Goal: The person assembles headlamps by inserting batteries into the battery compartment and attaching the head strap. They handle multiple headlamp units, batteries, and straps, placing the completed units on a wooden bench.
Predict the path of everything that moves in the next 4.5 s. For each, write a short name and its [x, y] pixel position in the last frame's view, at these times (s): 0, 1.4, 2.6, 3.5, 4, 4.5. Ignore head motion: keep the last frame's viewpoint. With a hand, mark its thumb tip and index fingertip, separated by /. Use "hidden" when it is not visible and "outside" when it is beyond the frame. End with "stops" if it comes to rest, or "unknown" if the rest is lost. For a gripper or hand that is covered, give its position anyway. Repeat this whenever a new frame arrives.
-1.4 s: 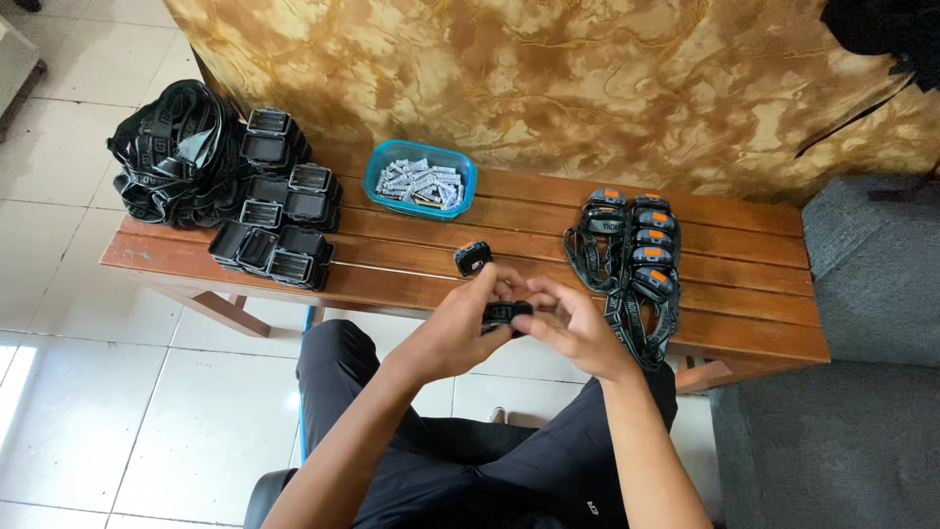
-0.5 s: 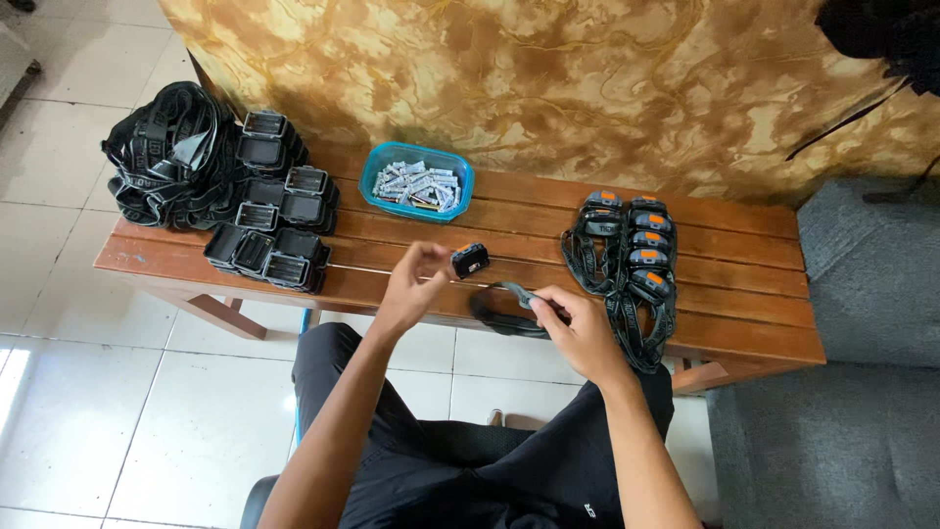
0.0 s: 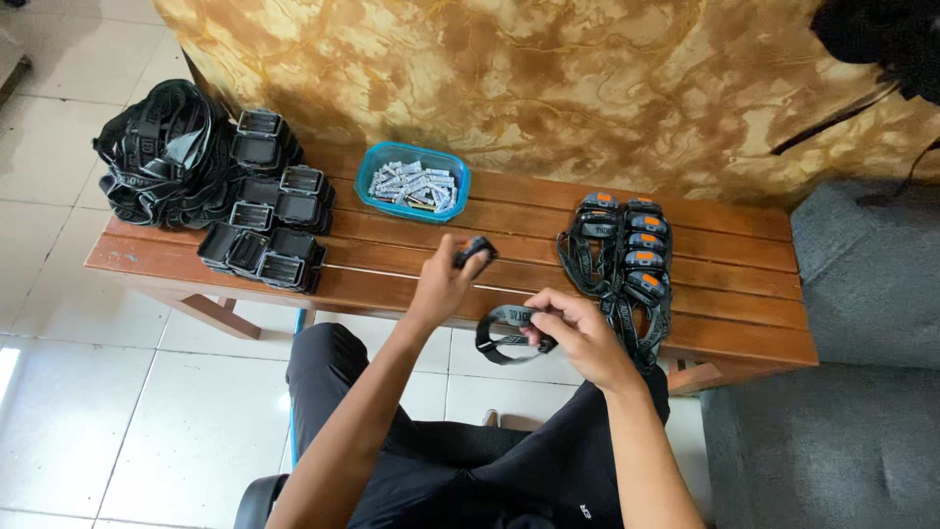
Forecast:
black elastic head strap: [511, 332] [550, 353] [545, 378] [534, 374] [533, 365] [513, 362]
black headlamp with orange button: [476, 254] [508, 295] [519, 336] [501, 336] [500, 337] [515, 323]
left hand: [485, 258]/[472, 242] [508, 293]/[516, 270] [531, 342]/[535, 321] [522, 342]/[519, 321] [510, 331]/[517, 324] [508, 338]/[511, 289]
right hand: [533, 316]/[519, 320] [530, 344]/[516, 344] [558, 339]/[558, 361] [531, 342]/[529, 349] [536, 326]/[533, 331] [530, 342]/[522, 303]

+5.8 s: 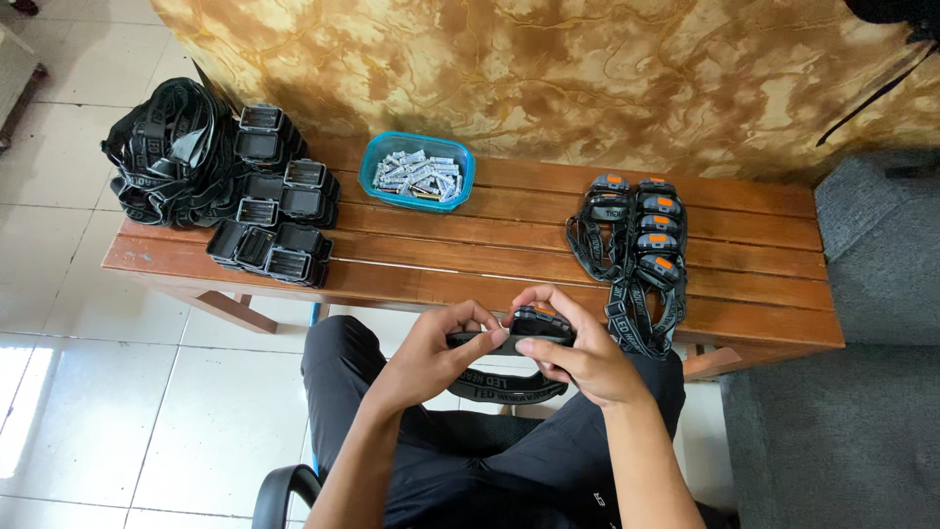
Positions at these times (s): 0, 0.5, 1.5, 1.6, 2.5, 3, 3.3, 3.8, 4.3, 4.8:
black elastic head strap: [504, 370] [501, 369] [496, 342] [499, 337] [491, 330] [507, 294] [541, 294] [596, 281] [603, 260] [596, 271]
black headlamp with orange button: [540, 326] [538, 340] [551, 322] [565, 312] [568, 327] [582, 275] [600, 250] [613, 221] [627, 216] [602, 219]
left hand: [503, 333]/[506, 331] [495, 324]/[498, 324] [480, 344]/[484, 338] [460, 345]/[465, 332] [438, 316]/[437, 309] [456, 305]/[445, 285] [510, 328]/[502, 318] [600, 320]/[585, 312] [570, 266]/[582, 244] [579, 274]/[577, 266]
right hand: [519, 347]/[515, 304] [517, 345]/[510, 318] [542, 326]/[539, 292] [548, 322]/[549, 290] [538, 344]/[538, 312] [557, 291]/[572, 251] [586, 263]/[599, 231] [610, 234]/[610, 205] [625, 221]/[638, 199] [607, 236]/[607, 216]

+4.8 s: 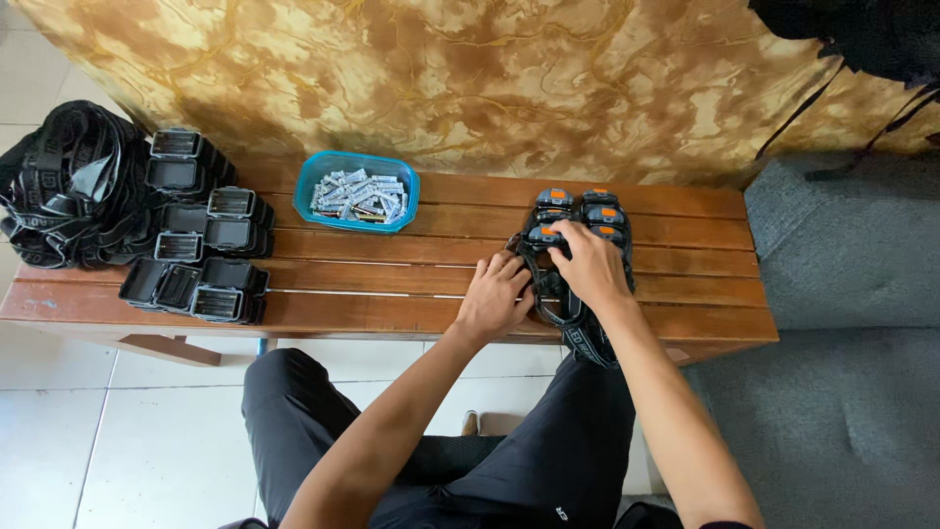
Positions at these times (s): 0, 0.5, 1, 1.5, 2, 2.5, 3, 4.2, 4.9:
black headlamp with open battery cover: [223, 291] [223, 291] [223, 291] [223, 291] [223, 291] [220, 292] [369, 266] [459, 272] [457, 271]
left hand: [529, 290]/[527, 282] [529, 284]/[517, 252] [544, 270]/[527, 246] [432, 278]/[429, 271] [319, 297]/[318, 292] [247, 300]/[190, 282] [391, 282]/[355, 251] [451, 301]/[452, 269] [433, 273]/[446, 262]
right hand: [553, 251]/[552, 231] [575, 256]/[586, 234] [582, 251]/[585, 240] [541, 286]/[538, 281] [427, 299]/[433, 271] [430, 301]/[434, 275] [437, 290]/[438, 277] [466, 265]/[469, 282] [473, 260]/[473, 250]

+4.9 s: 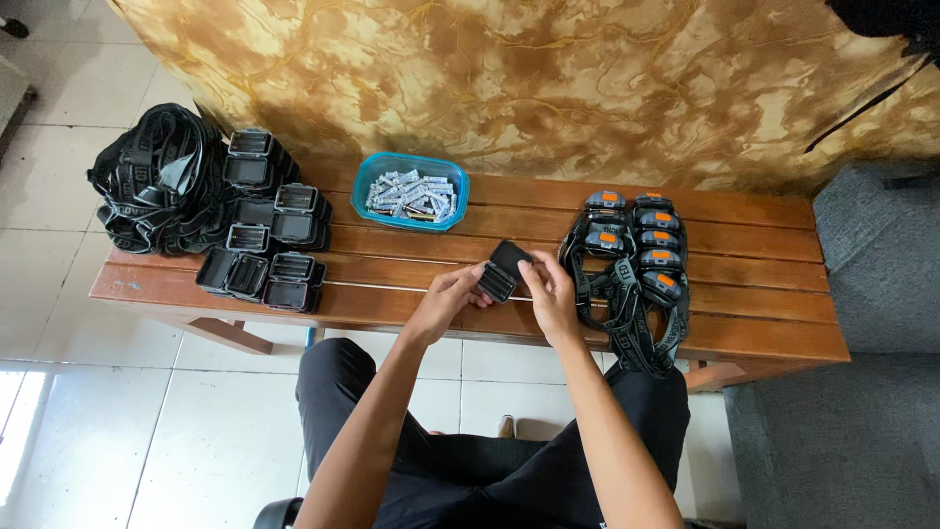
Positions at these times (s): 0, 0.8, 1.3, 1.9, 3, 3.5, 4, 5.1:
black headlamp with open battery cover: [504, 270] [491, 267] [490, 273] [489, 273] [484, 274] [484, 274] [488, 281] [485, 281]
small white battery: hidden hidden hidden hidden [443, 181] [533, 264] [530, 269] [484, 277]
left hand: [481, 270]/[493, 261] [503, 311]/[471, 260] [483, 298]/[473, 250] [496, 309]/[465, 250] [488, 300]/[467, 246] [496, 307]/[460, 262] [486, 308]/[477, 262] [482, 306]/[475, 262]
right hand: [520, 260]/[521, 250] [511, 263]/[520, 256] [488, 283]/[494, 257] [516, 268]/[521, 260] [431, 182]/[428, 170] [536, 259]/[538, 249] [533, 264]/[537, 253] [484, 279]/[482, 272]

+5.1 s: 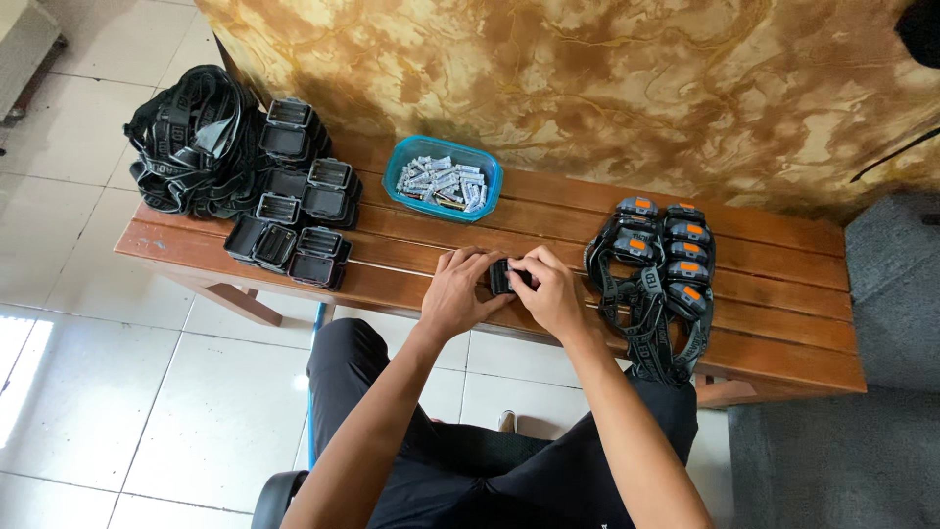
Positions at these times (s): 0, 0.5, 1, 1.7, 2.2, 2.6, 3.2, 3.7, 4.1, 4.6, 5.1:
blue plastic tub of batteries: [442, 178] [442, 178] [442, 179] [458, 190] stops
small white battery: hidden hidden hidden hidden hidden [489, 196] [555, 263] [515, 284] stops
left hand: [507, 300]/[504, 256] [508, 304]/[503, 257] [513, 302]/[495, 264] [419, 222]/[413, 218] [421, 225]/[409, 225] [420, 219]/[408, 221] [519, 298]/[491, 250] [511, 311]/[499, 273] [512, 309]/[491, 277] [512, 309]/[492, 276] [508, 307]/[501, 271]
right hand: [512, 274]/[511, 267] [523, 262]/[534, 258] [455, 227]/[457, 211] [486, 230]/[489, 228] [470, 208]/[468, 199] [477, 198]/[479, 188] [552, 271]/[562, 250] [515, 288]/[519, 287] [516, 292]/[521, 297] [507, 293]/[498, 290] [510, 294]/[512, 270]

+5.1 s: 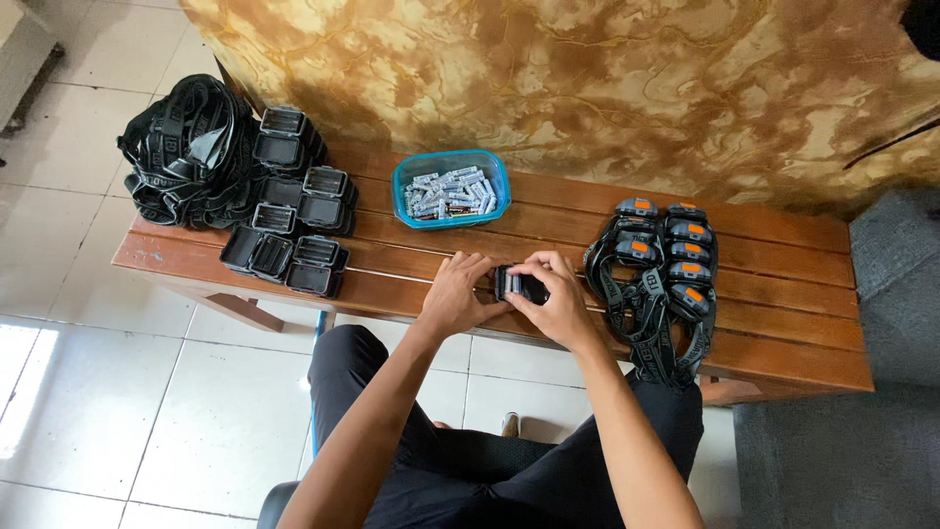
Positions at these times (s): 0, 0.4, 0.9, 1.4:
black headlamp with open battery cover: [520, 284] [520, 283] [520, 284] [509, 264]
small white battery: [515, 284] [515, 281] [517, 281] [505, 265]
small white battery: [508, 284] [509, 281] [510, 281] [497, 267]
left hand: [508, 311]/[500, 274] [505, 310]/[494, 278] [507, 310]/[507, 266] [508, 297]/[496, 248]
right hand: [510, 298]/[511, 273] [506, 300]/[516, 254] [506, 298]/[514, 262] [519, 277]/[535, 249]

